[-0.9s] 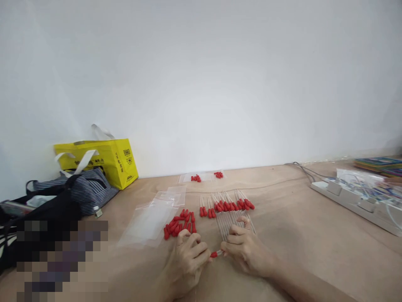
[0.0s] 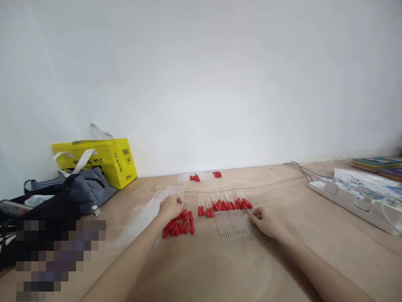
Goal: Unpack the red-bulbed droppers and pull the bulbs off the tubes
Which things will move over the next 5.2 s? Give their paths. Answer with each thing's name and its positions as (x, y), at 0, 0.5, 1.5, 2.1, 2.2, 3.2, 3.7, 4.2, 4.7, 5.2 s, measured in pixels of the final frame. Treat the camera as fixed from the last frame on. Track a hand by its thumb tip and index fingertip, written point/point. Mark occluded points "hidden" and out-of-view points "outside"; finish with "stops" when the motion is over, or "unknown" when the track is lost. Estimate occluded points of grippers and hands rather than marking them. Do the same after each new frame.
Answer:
red rubber bulb: hidden hidden (205, 230) (209, 244) (209, 247) (183, 198) hidden hidden hidden hidden
clear dropper tube: hidden hidden (220, 224) (215, 243) (216, 245) (254, 212) (249, 217) hidden hidden hidden
left hand: (185, 202)/(182, 206) (222, 211)/(217, 206) (201, 234)/(203, 236) (210, 244)/(210, 246) (210, 246)/(205, 253) (182, 203)/(185, 201) (192, 202)/(189, 202) unknown
right hand: (252, 217)/(253, 221) (249, 214)/(247, 217) (230, 225)/(227, 215) (221, 241)/(218, 243) (221, 243)/(219, 247) (253, 215)/(257, 222) (249, 215)/(248, 215) (252, 211)/(250, 216) (247, 206)/(246, 209) (218, 241)/(211, 238)

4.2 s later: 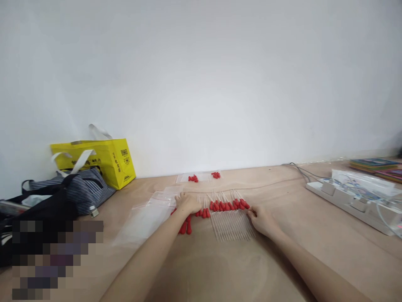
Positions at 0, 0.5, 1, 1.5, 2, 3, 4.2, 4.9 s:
red rubber bulb: hidden hidden (201, 241) (205, 249) (178, 207) hidden hidden hidden
clear dropper tube: hidden hidden (210, 241) (212, 248) (250, 211) (248, 217) hidden hidden
red rubber bulb: hidden hidden hidden hidden hidden hidden (202, 244) (189, 241)
clear dropper tube: hidden hidden hidden hidden hidden hidden (209, 243) (232, 235)
right hand: (250, 212)/(247, 216) (244, 207)/(243, 209) (215, 241)/(208, 238) (219, 248)/(218, 251) (252, 212)/(254, 222) (250, 214)/(246, 215) (216, 243)/(211, 244) (235, 236)/(236, 246)

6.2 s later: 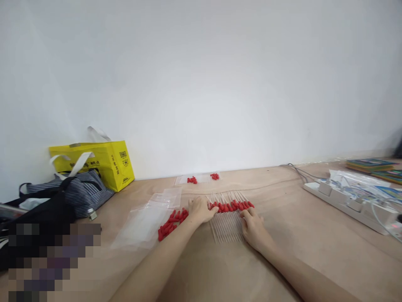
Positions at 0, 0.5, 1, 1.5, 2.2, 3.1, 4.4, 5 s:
red rubber bulb: hidden hidden (199, 242) (202, 248) (176, 207) hidden hidden hidden
clear dropper tube: hidden hidden (212, 237) (209, 247) (244, 206) hidden hidden hidden
red rubber bulb: hidden hidden (202, 217) (202, 217) (202, 217) hidden (198, 250) (178, 226)
clear dropper tube: hidden hidden hidden hidden hidden hidden (206, 248) (215, 224)
left hand: (215, 208)/(209, 211) (211, 206)/(208, 213) (195, 244)/(195, 247) (201, 247)/(201, 253) (176, 210)/(179, 209) (205, 213)/(200, 219) (198, 249)/(197, 255) (173, 229)/(179, 225)
right hand: (246, 220)/(240, 220) (243, 215)/(241, 218) (212, 239)/(207, 229) (217, 242)/(214, 249) (249, 210)/(243, 210) (245, 210)/(245, 216) (213, 246)/(211, 249) (225, 233)/(214, 229)

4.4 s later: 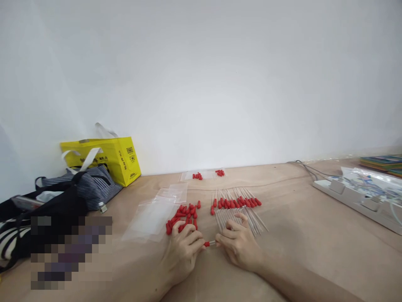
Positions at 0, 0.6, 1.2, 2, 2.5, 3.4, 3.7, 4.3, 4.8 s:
red rubber bulb: (206, 244) (185, 220) (168, 203) hidden hidden hidden hidden hidden hidden
clear dropper tube: (214, 242) (221, 219) (210, 217) (210, 226) hidden hidden hidden hidden hidden
red rubber bulb: (212, 211) (212, 211) hidden hidden (205, 228) (205, 235) (205, 242) stops
clear dropper tube: hidden hidden hidden hidden (215, 220) (214, 235) (214, 242) (216, 243) (218, 242)
left hand: (206, 243)/(205, 248) (181, 223)/(186, 219) (176, 203)/(173, 209) (212, 199)/(206, 204) (202, 232)/(203, 237) (203, 235)/(205, 237) (199, 240)/(201, 248) (196, 242)/(202, 251) (193, 244)/(204, 247)
right hand: (220, 240)/(219, 243) (231, 228)/(221, 224) (214, 231)/(208, 230) (228, 220)/(224, 224) (225, 226)/(219, 217) (220, 237)/(215, 235) (222, 243)/(223, 248) (223, 244)/(229, 254) (221, 243)/(237, 251)

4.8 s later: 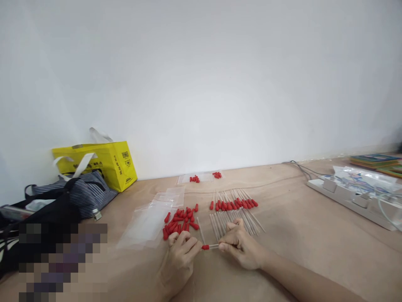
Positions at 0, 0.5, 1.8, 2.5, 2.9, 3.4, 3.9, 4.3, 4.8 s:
red rubber bulb: (205, 247) (197, 238) (172, 210) hidden hidden hidden hidden hidden hidden
clear dropper tube: (215, 246) (219, 222) (249, 211) hidden hidden hidden hidden hidden hidden
red-bulbed dropper: hidden hidden hidden (230, 215) (253, 211) stops
red rubber bulb: hidden hidden hidden hidden hidden hidden (209, 222) (204, 229) (207, 246)
clear dropper tube: hidden hidden hidden hidden hidden hidden (200, 212) (209, 224) (214, 246)
left hand: (190, 249)/(202, 252) (193, 241)/(198, 243) (177, 213)/(180, 213) (226, 224)/(223, 223) (210, 240)/(209, 234) (207, 236)/(208, 237) (211, 222)/(215, 226) (206, 228)/(207, 234) (209, 247)/(205, 253)
right hand: (218, 246)/(235, 254) (228, 223)/(225, 232) (252, 211)/(256, 220) (231, 208)/(232, 217) (250, 204)/(255, 212) (243, 202)/(248, 208) (214, 224)/(217, 232) (216, 232)/(209, 225) (219, 246)/(218, 249)

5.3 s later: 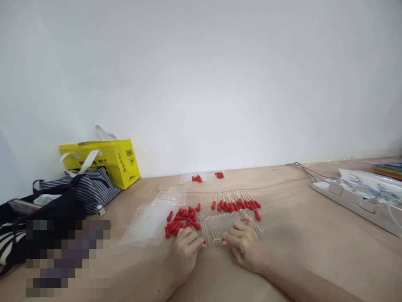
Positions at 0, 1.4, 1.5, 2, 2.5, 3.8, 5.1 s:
red rubber bulb: (203, 245) (165, 219) (165, 220) (164, 220) (164, 220) (164, 220) hidden
red rubber bulb: hidden hidden hidden hidden (207, 223) (197, 234) (166, 215)
clear dropper tube: hidden hidden hidden hidden (203, 207) (228, 226) (254, 212)
left hand: (204, 242)/(203, 251) (171, 213)/(169, 213) (176, 216)/(175, 215) (199, 226)/(202, 228) (207, 218)/(209, 224) (196, 235)/(201, 239) (170, 210)/(170, 211)
right hand: (227, 241)/(224, 244) (246, 202)/(249, 206) (242, 201)/(246, 205) (234, 202)/(236, 213) (223, 224)/(220, 227) (231, 227)/(227, 232) (253, 209)/(255, 215)

